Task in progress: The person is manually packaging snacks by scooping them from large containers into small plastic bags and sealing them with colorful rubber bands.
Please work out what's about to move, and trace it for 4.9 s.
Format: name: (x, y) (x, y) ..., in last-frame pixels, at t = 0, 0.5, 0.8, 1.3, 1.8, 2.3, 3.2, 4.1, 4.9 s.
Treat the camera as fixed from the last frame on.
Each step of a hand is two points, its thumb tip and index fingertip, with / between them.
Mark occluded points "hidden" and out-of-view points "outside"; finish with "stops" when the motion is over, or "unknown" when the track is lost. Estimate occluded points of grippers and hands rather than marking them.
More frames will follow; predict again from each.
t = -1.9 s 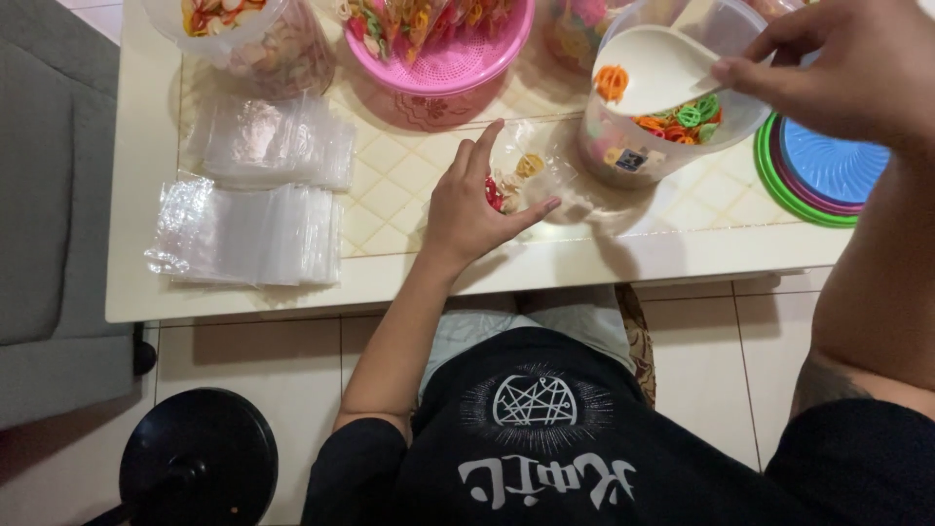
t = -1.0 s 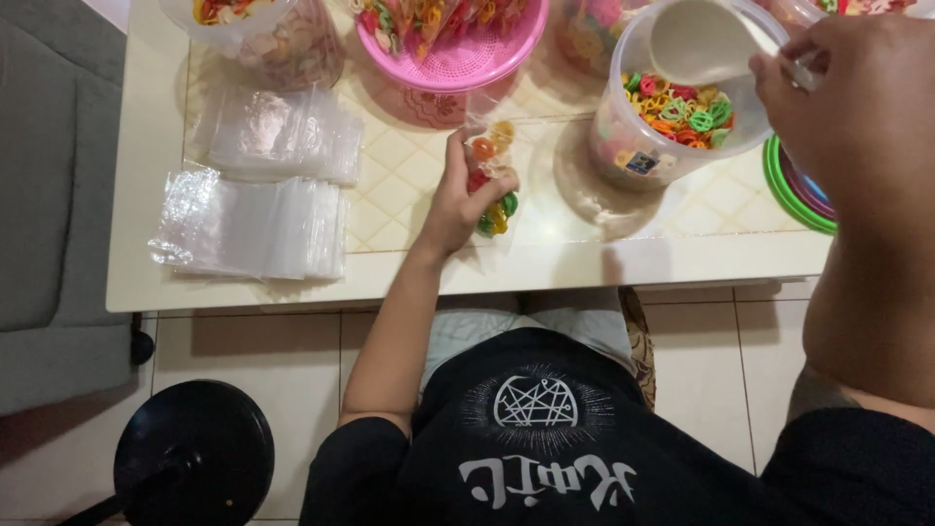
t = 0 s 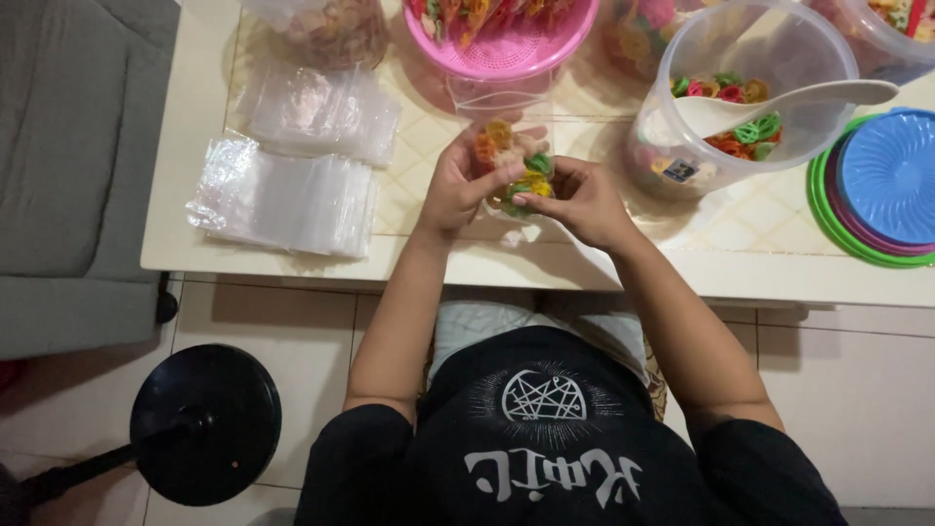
white plastic ladle: (748, 113) (748, 113) (748, 113) (742, 118) (766, 107) (751, 117) (753, 96) (699, 119) (678, 116)
small clear bag of colorful snacks: (511, 164) (513, 167) (502, 175) (502, 186) (533, 170) (528, 171) (535, 173) (559, 187) (555, 184)
left hand: (537, 170)/(523, 118) (519, 162)/(518, 130) (507, 165)/(505, 146) (489, 165)/(505, 139) (556, 190)/(508, 126) (553, 191)/(521, 113) (562, 190)/(533, 106) (588, 216)/(567, 121) (579, 214)/(550, 121)
right hand: (507, 205)/(517, 187) (500, 202)/(510, 189) (543, 214)/(555, 193) (784, 93)/(824, 84) (781, 106)/(801, 108) (780, 116)/(782, 121) (782, 101)/(802, 124) (742, 117)/(762, 141) (714, 118)/(737, 137)

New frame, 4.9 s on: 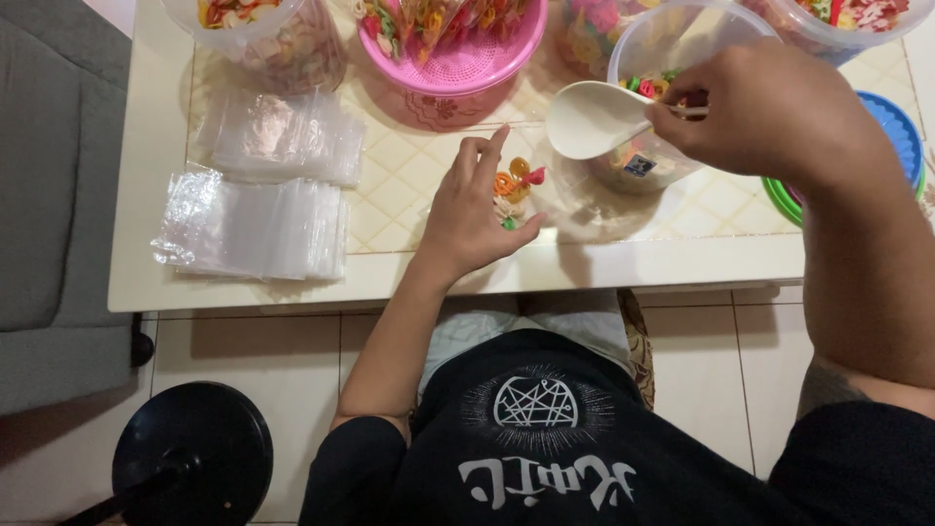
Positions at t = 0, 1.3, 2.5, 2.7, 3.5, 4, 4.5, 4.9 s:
white plastic ladle: (625, 115) (709, 95) stops
small clear bag of colorful snacks: (517, 190) (477, 174) (465, 183) (478, 197) (486, 199) (486, 206) (487, 203) (473, 183)
left hand: (543, 217)/(506, 129) (479, 153)/(466, 140) (464, 148)/(467, 146) (484, 161)/(483, 160) (484, 160)/(489, 151) (474, 156)/(490, 147) (480, 161)/(489, 154) (459, 149)/(462, 133)
right hand: (659, 115)/(682, 131) (485, 192)/(488, 176) (462, 188)/(477, 189) (466, 189)/(476, 179) (476, 180)/(480, 161) (492, 161)/(482, 165) (482, 179)/(480, 166) (470, 200)/(469, 182)

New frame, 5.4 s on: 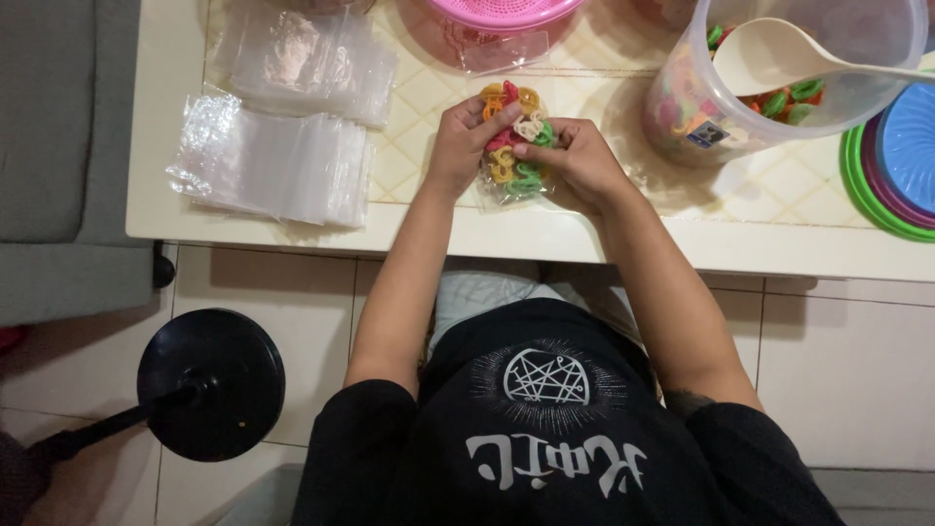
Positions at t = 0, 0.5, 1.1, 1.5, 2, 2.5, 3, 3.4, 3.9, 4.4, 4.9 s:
small clear bag of colorful snacks: (514, 137) (512, 147) (519, 170) (519, 172) (520, 170) (514, 158) (510, 165) (513, 153) stops
left hand: (518, 113)/(518, 112) (510, 107)/(517, 103) (521, 109)/(524, 122) (523, 115)/(523, 126) (520, 110)/(519, 126) (512, 97)/(517, 96) (514, 105)/(515, 102) (493, 82)/(513, 94) (490, 86)/(510, 99) (507, 99)/(514, 102) (501, 91)/(514, 99)
right hand: (514, 153)/(509, 137) (518, 137)/(523, 152) (543, 109)/(545, 113) (538, 113)/(540, 117) (528, 110)/(531, 113) (524, 92)/(527, 98) (518, 101)/(523, 107) (529, 83)/(525, 96) (530, 90)/(522, 96) (522, 94)/(522, 98) (521, 92)/(520, 97)

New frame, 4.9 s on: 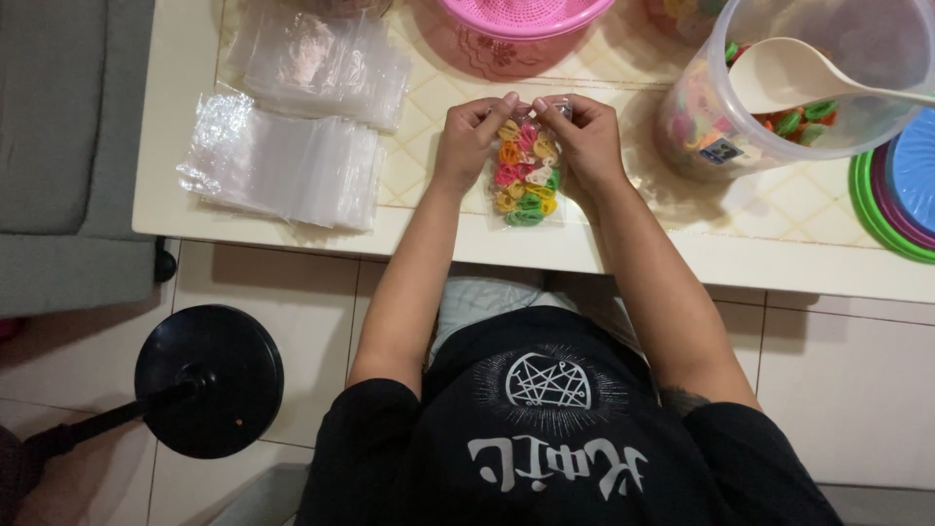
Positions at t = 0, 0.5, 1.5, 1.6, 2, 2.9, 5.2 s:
small clear bag of colorful snacks: (526, 168) (525, 167) (519, 126) (524, 121) (519, 129) (514, 133) hidden
left hand: (515, 101)/(527, 108) (505, 91)/(529, 107) (482, 93)/(494, 95) (515, 115)/(520, 109) (528, 112)/(517, 132) (526, 105)/(509, 132) (460, 77)/(488, 85)
right hand: (535, 103)/(534, 107) (547, 94)/(534, 110) (514, 150)/(516, 123) (521, 142)/(523, 119) (504, 151)/(520, 137) (504, 144)/(514, 137) unknown

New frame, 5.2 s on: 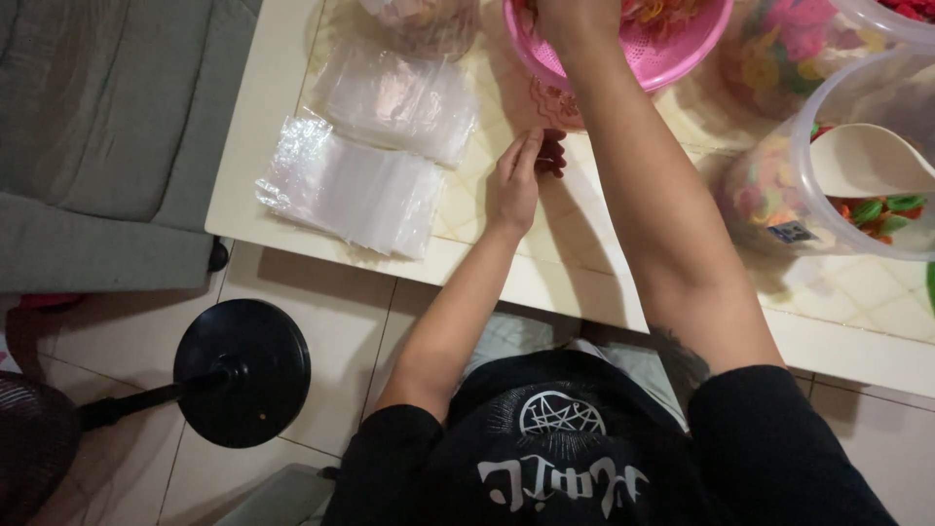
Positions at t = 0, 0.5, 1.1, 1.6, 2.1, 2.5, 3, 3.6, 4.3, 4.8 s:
small empty clear plastic bag: hidden hidden hidden (424, 112) (429, 125) (440, 156) (559, 170) (570, 200) (560, 198) (555, 194)
left hand: (535, 130)/(560, 139) (535, 132)/(561, 140) (524, 142)/(532, 148) (453, 126)/(436, 104) (435, 129)/(425, 116) (448, 134)/(450, 127) (596, 204)/(597, 190) (608, 245)/(609, 149) (599, 231)/(593, 149) (584, 217)/(577, 140)

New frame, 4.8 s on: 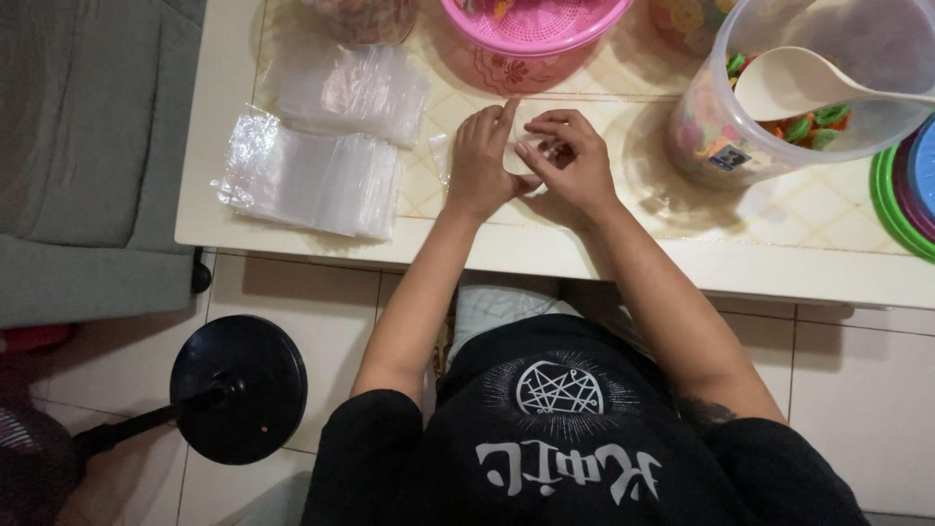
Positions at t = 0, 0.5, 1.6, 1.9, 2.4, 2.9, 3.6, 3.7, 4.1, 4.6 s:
white plastic ladle: (827, 86) (827, 86) (827, 86) (827, 86) (827, 86) (827, 86) (740, 70) (736, 64) (748, 53) (741, 64)
small empty clear plastic bag: (504, 156) (464, 157) (513, 159) (509, 157) (504, 145) (502, 145) (503, 146) (502, 144) (505, 148) (516, 117)
clear plastic snack tub with dark label: (801, 85) (801, 85) (801, 85) (801, 85) (801, 85) (756, 101) (734, 89) stops
left hand: (539, 178)/(519, 101) (523, 169)/(513, 91) (539, 185)/(532, 123) (542, 182)/(546, 114) (561, 153)/(538, 106) (563, 154)/(541, 96) (565, 154)/(542, 100) (566, 154)/(542, 101) (564, 154)/(541, 98) (551, 134)/(514, 75)
right hand: (515, 151)/(529, 127) (525, 152)/(532, 146) (523, 156)/(529, 155) (521, 166)/(546, 174) (671, 100)/(685, 89) (698, 158)/(729, 171) (769, 63)/(771, 59) (769, 55)/(769, 57) (774, 46)/(805, 48) (782, 75)/(784, 98)

